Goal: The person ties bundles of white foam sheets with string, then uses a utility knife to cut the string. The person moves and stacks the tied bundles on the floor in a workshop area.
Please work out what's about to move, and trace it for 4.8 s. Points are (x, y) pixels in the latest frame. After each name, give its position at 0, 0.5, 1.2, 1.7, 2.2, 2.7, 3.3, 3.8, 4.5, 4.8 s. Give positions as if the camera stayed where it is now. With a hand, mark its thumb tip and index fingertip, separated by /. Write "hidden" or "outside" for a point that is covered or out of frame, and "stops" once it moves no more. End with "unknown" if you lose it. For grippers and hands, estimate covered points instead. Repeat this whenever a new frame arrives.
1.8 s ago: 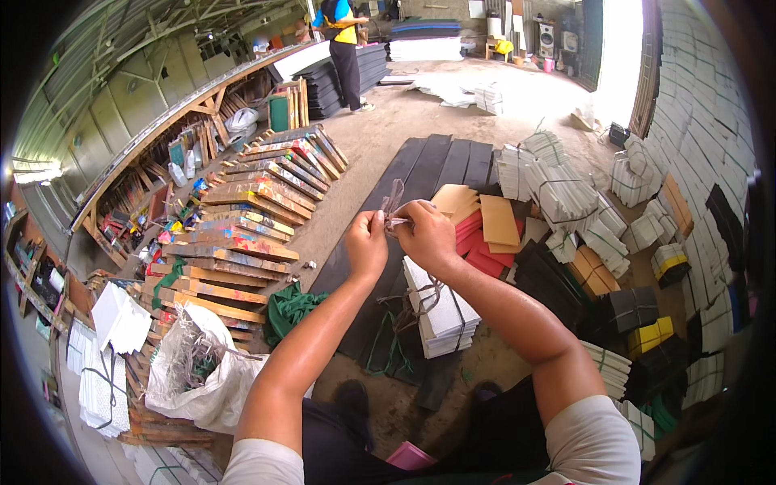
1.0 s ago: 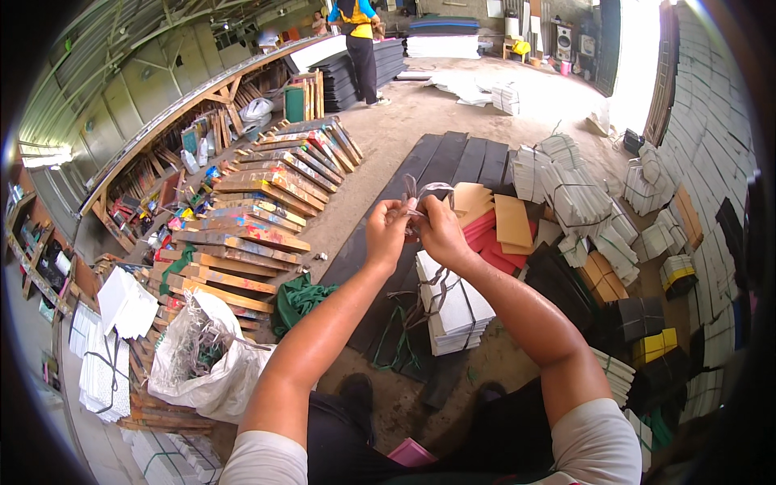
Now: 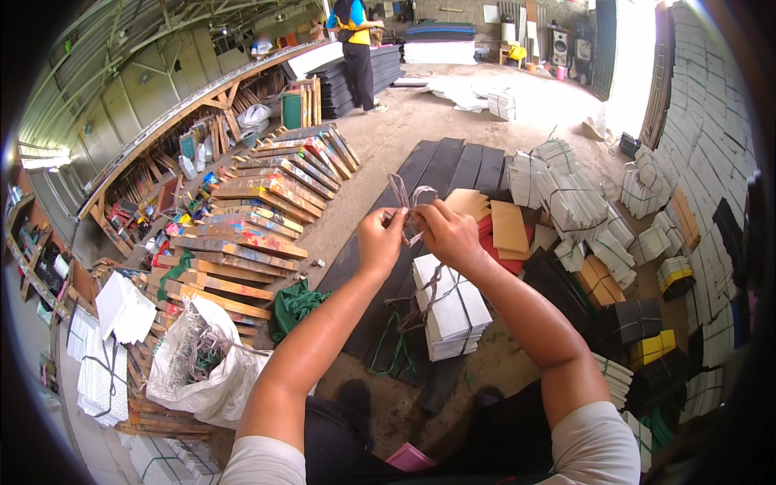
gray-brown string: (411, 216) (404, 212) (409, 212) (409, 212) (413, 214) (413, 215) (447, 265) (425, 279) (422, 278) (432, 281)
left hand: (404, 209)/(406, 220) (403, 212)/(401, 218) (406, 210)/(409, 227) (407, 210)/(412, 222) (405, 208)/(407, 225) (409, 205)/(411, 216) (442, 258)/(447, 261) (418, 274)/(422, 277) (422, 279)/(423, 281) (424, 275)/(431, 275)
right hand: (421, 221)/(421, 215) (415, 226)/(418, 217) (423, 220)/(422, 208) (420, 219)/(422, 210) (424, 216)/(428, 208) (426, 220)/(427, 211) (465, 265)/(457, 255) (439, 275)/(437, 269) (438, 283)/(438, 276) (444, 278)/(444, 272)

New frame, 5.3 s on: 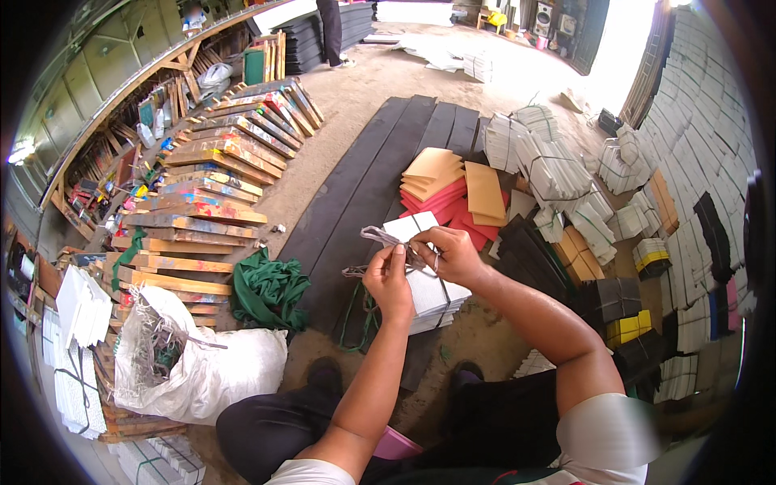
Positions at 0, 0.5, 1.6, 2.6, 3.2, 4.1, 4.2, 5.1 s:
gray-brown string: (406, 250) (414, 252) (404, 253) (406, 252) (409, 254) (421, 256) (420, 253) (450, 231)
left hand: (399, 247)/(400, 246) (407, 248)/(405, 245) (402, 250)/(400, 247) (397, 247)/(400, 248) (395, 247)/(399, 248) (407, 251)/(412, 254) (420, 258)/(419, 262) (336, 253)/(340, 256)
right hand: (417, 247)/(418, 243) (423, 254)/(428, 249) (419, 249)/(419, 242) (413, 235)/(412, 240) (409, 238)/(414, 243) (419, 234)/(424, 243) (420, 234)/(426, 244) (479, 178)/(475, 187)

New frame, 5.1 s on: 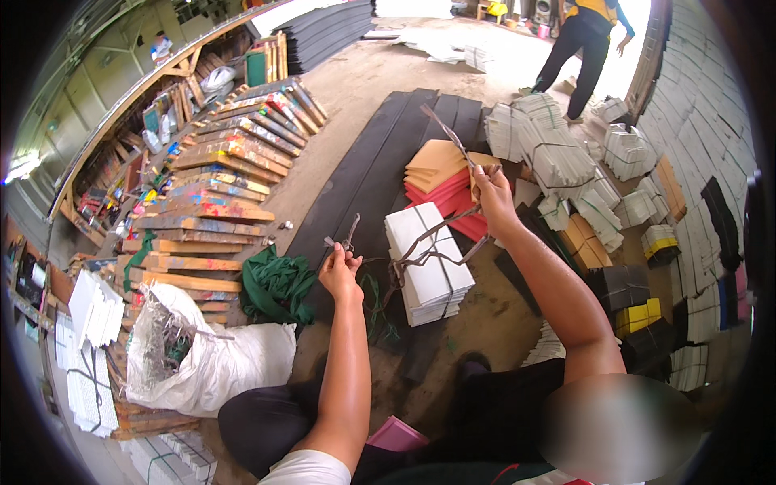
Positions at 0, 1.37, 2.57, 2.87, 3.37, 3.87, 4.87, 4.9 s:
gray-brown string: (451, 221) (350, 246) (360, 237) (370, 227) (364, 228) (370, 235) (360, 248) (360, 241)
left hand: (340, 246)/(344, 249) (222, 267)/(219, 254) (342, 159)/(364, 148) (365, 162)/(372, 148) (374, 173)/(368, 152) (365, 164)/(375, 168) (377, 192)/(378, 208) (380, 197)/(379, 211)
right hand: (477, 167)/(474, 176) (330, 219)/(333, 228) (373, 138)/(370, 152) (372, 139)/(369, 149) (370, 154)/(380, 159) (377, 149)/(377, 160) (382, 195)/(387, 186) (383, 197)/(388, 187)

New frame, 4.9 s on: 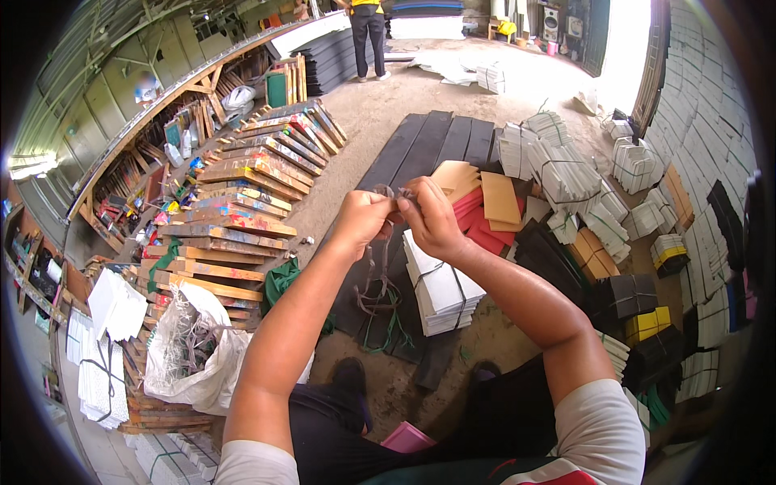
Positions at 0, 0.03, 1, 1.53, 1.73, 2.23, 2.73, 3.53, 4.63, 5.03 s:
gray-brown string: (382, 249) (382, 242) (403, 237) (422, 250) (426, 251) (428, 259) (425, 255) (437, 260) (436, 231) (419, 224)
left hand: (397, 200)/(398, 214) (400, 204)/(399, 217) (390, 187)/(392, 180) (408, 203)/(410, 194) (410, 205)/(413, 193) (410, 202)/(414, 199) (401, 198)/(406, 203) (398, 214)/(390, 218) (428, 258)/(413, 227) (414, 230)/(412, 232)
right hand: (402, 202)/(406, 194) (402, 203)/(407, 195) (406, 176)/(407, 185) (415, 191)/(417, 200) (417, 195)/(416, 199) (413, 205)/(413, 206) (413, 199)/(410, 207) (421, 218)/(429, 217) (433, 175)/(427, 191) (439, 204)/(442, 210)

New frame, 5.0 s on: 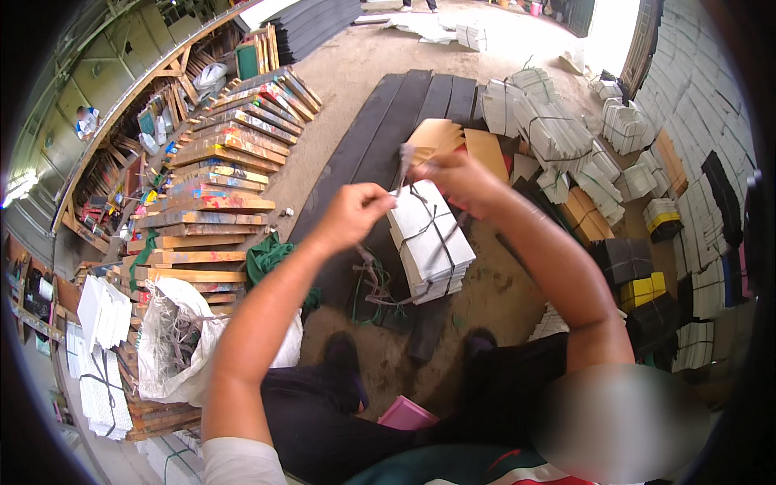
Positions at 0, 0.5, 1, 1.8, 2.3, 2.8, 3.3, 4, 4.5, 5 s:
gray-brown string: (398, 194) (443, 129) (457, 226) (365, 311) stops
green string: (373, 297) (373, 297) (373, 297) (373, 297) (373, 297) (365, 236) (357, 210) (395, 221) (390, 242) (372, 247)
left hand: (393, 200)/(390, 203) (262, 162)/(249, 187) (281, 245)/(263, 253) (394, 243)/(393, 246) (404, 269)/(397, 270) (376, 243)/(371, 252) (362, 196)/(362, 203) (405, 225)/(409, 234) (360, 241)/(370, 248) (356, 279)/(360, 276)
right hand: (419, 170)/(422, 176) (618, 116)/(623, 124) (630, 197)/(639, 205) (430, 229)/(453, 221) (448, 223)/(442, 239) (445, 214)/(458, 192) (399, 210)/(400, 201) (401, 182)/(394, 195) (438, 252)/(417, 248) (417, 254)/(422, 254)

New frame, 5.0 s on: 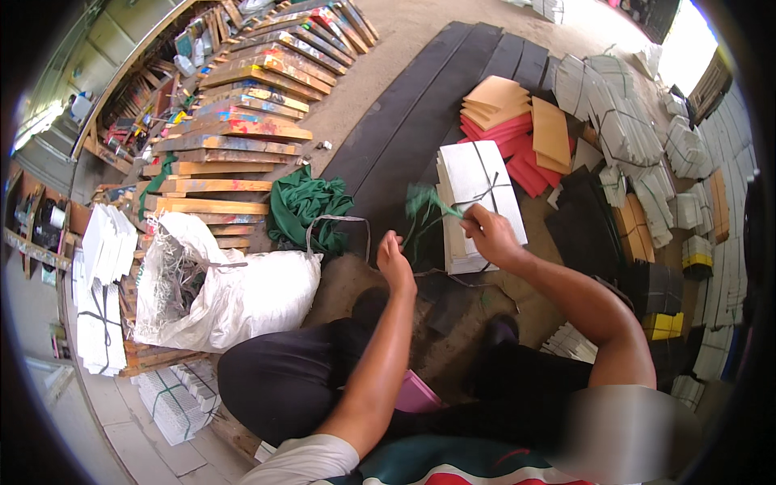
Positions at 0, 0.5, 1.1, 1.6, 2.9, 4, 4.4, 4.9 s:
gray-brown string: (366, 242) (366, 242) (331, 222) (329, 232) (419, 223) (457, 221) (462, 219) (459, 213)
green string: (427, 212) (381, 218) (392, 258) (389, 281) (440, 248) (445, 265) (450, 266) (458, 264)
left hand: (390, 234)/(393, 230) (381, 223)/(395, 226) (317, 272)/(325, 268) (340, 271)/(348, 267) (398, 213)/(415, 218) (458, 209)/(469, 226) (464, 209)/(476, 226) (454, 207)/(462, 220)
right hand: (465, 223)/(470, 223) (396, 231)/(400, 231) (351, 248)/(353, 240) (340, 228)/(344, 225) (434, 230)/(441, 219) (460, 212)/(463, 215) (467, 206)/(471, 209) (462, 211)/(460, 210)

